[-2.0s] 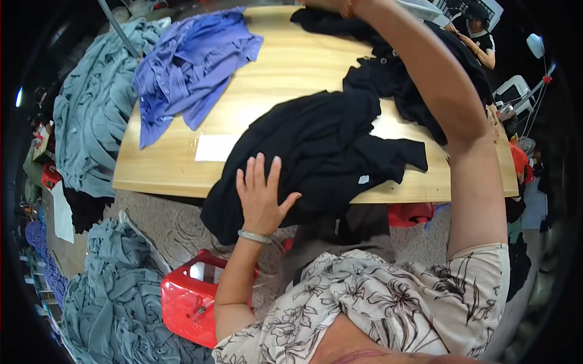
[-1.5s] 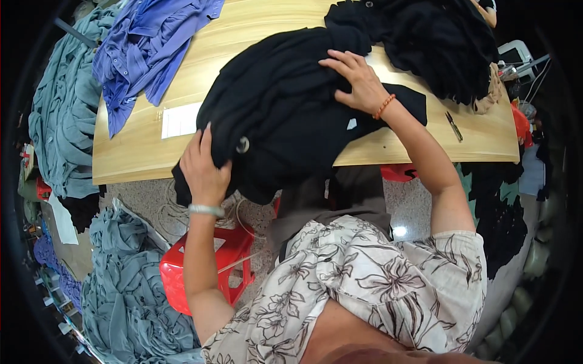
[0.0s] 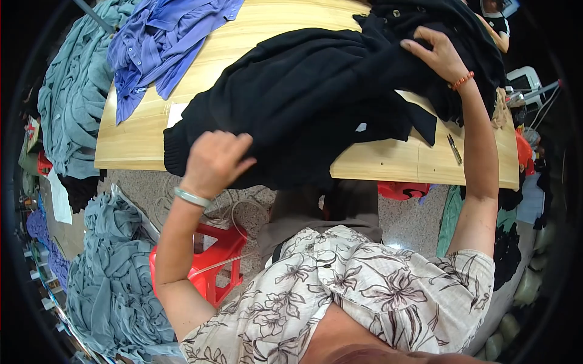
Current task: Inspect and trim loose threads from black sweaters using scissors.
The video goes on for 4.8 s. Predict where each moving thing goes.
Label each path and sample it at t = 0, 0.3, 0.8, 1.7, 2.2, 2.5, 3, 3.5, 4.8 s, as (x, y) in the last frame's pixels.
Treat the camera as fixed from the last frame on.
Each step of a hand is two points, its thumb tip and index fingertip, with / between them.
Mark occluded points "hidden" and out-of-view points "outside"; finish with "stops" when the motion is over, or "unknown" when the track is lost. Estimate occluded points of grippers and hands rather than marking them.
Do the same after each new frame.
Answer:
black buttoned sweater: (287, 96) (281, 100) (281, 101) (290, 112) (294, 111) (304, 110) (281, 70) (274, 70) (313, 74)
left hand: (248, 161)/(248, 137) (246, 167)/(255, 149) (204, 109)/(197, 99) (228, 118)/(229, 109) (248, 183)/(250, 157) (231, 169)/(236, 156) (178, 80)/(166, 70) (213, 125)/(205, 108) (233, 97)/(224, 76)
right hand: (405, 44)/(417, 44) (408, 85)/(419, 87) (417, 22)/(416, 25) (300, 51)/(300, 47) (380, 150)/(371, 115) (409, 117)/(403, 108) (322, 18)/outside (301, 97)/(302, 83) (371, 83)/(365, 71)

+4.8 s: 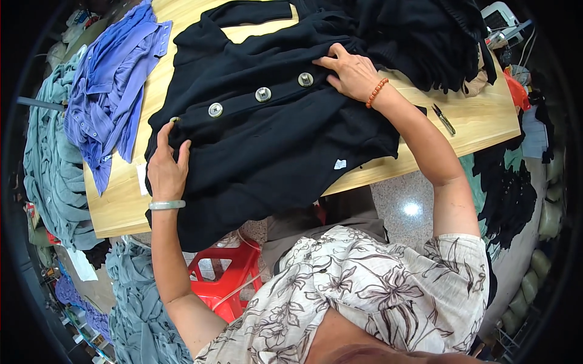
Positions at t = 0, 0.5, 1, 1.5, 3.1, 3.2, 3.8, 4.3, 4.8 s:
black buttoned sweater: (260, 86) (245, 84) (265, 153) (258, 145) (258, 160) (256, 161) (279, 137) (280, 141) (265, 159)
left hand: (187, 143)/(169, 125) (170, 124)/(167, 115) (137, 218)/(128, 199) (216, 228)/(199, 210) (226, 222)/(221, 213) (227, 220)/(222, 211) (216, 225)/(216, 213) (213, 227)/(215, 219) (223, 228)/(223, 221)
right hand: (328, 74)/(318, 61) (323, 43)/(321, 33) (426, 54)/(421, 39) (398, 208)/(372, 181) (254, 245)/(248, 238) (253, 245)/(247, 238) (240, 233)/(233, 219) (239, 224)/(230, 218) (271, 219)/(270, 212)

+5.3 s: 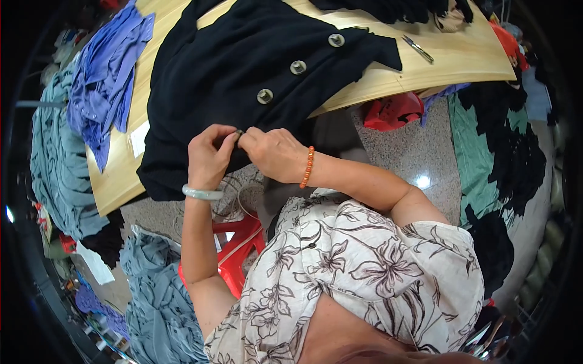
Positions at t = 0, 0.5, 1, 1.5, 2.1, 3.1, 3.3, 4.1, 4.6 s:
black buttoned sweater: (241, 82) (247, 76) (240, 88) (237, 69) (237, 67) (250, 67) (250, 71) (261, 63) (255, 59)
left hand: (234, 134)/(233, 130) (235, 144)/(233, 136) (224, 144)/(229, 135) (235, 130)/(233, 120) (269, 104)/(270, 105) (255, 119)/(258, 112) (259, 123)/(253, 116) (300, 83)/(299, 81) (297, 103)/(302, 91)
right hand: (253, 150)/(248, 143) (247, 151)/(241, 131) (254, 141)/(241, 135) (281, 127)/(278, 121) (281, 122)/(276, 101) (282, 121)/(281, 116) (303, 117)/(311, 109) (309, 102)/(311, 83) (316, 105)/(310, 92)

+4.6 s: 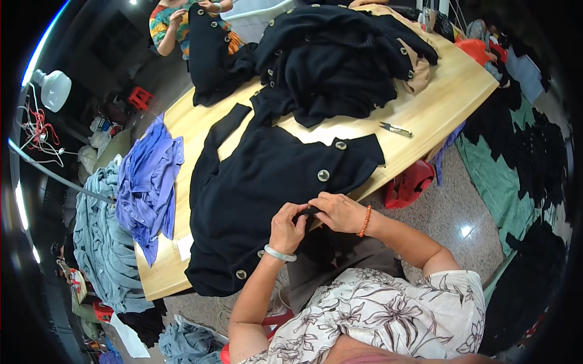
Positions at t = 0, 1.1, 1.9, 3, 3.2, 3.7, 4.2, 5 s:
black buttoned sweater: (264, 187) (262, 193) (259, 196) (258, 190) (255, 188) (260, 194) (265, 196) (273, 198)
left hand: (304, 216)/(305, 206) (329, 180)/(325, 176) (334, 196)/(334, 182) (348, 153)/(344, 148) (348, 164)/(344, 159) (358, 156)/(356, 158) (359, 172)/(360, 164) (316, 218)/(294, 192)
right hand: (319, 214)/(313, 204) (345, 193)/(345, 187) (346, 195)/(339, 178) (365, 178)/(365, 171) (366, 175)/(365, 169) (365, 171)/(364, 155) (376, 170)/(365, 161) (376, 135)/(373, 141)

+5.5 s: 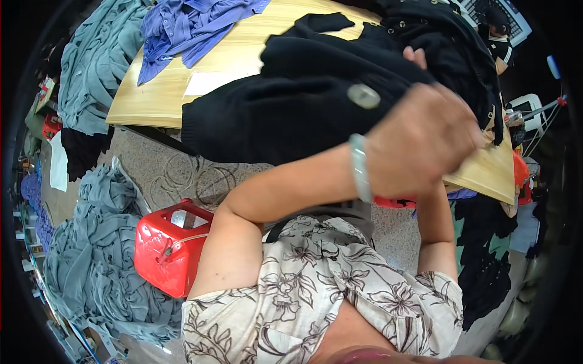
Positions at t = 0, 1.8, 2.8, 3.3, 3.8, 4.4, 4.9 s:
black buttoned sweater: (337, 77) outside (376, 4) (376, 4) hidden hidden hidden
black buttoned sweater with white tag: (255, 123) (255, 123) (330, 82) (325, 78) (346, 79) (335, 107) (342, 96)
left hand: (448, 163)/(464, 145) (321, 122)/(313, 88) (260, 53)/(245, 40) (244, 39)/(233, 33) (206, 67)/(212, 58) (236, 91)/(238, 90) (245, 70)/(244, 58)

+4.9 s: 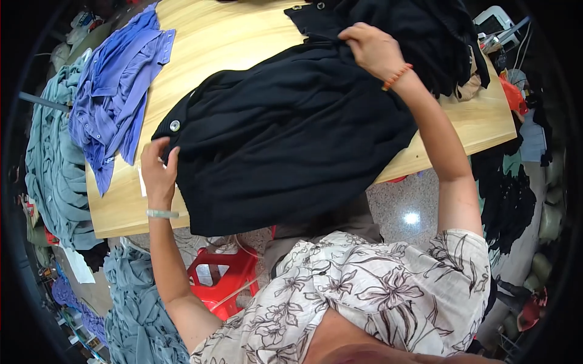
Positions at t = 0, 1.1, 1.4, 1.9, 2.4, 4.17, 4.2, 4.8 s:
black buttoned sweater with white tag: (282, 141) (287, 136) (296, 147) (276, 144) (275, 142) (301, 133) (299, 134) (296, 148)
left hand: (176, 150)/(168, 139) (142, 144)/(138, 135) (188, 178)/(187, 165) (206, 184)/(196, 172) (204, 188)/(202, 176) (161, 168)/(154, 160) (158, 170)/(151, 163) (193, 179)/(186, 169)
right hand: (350, 41)/(343, 38) (343, 8)/(345, 3) (391, 74)/(387, 66) (370, 92)/(375, 81) (412, 58)/(402, 52) (384, 20)/(383, 13) (385, 17)/(385, 9) (376, 93)/(377, 81)

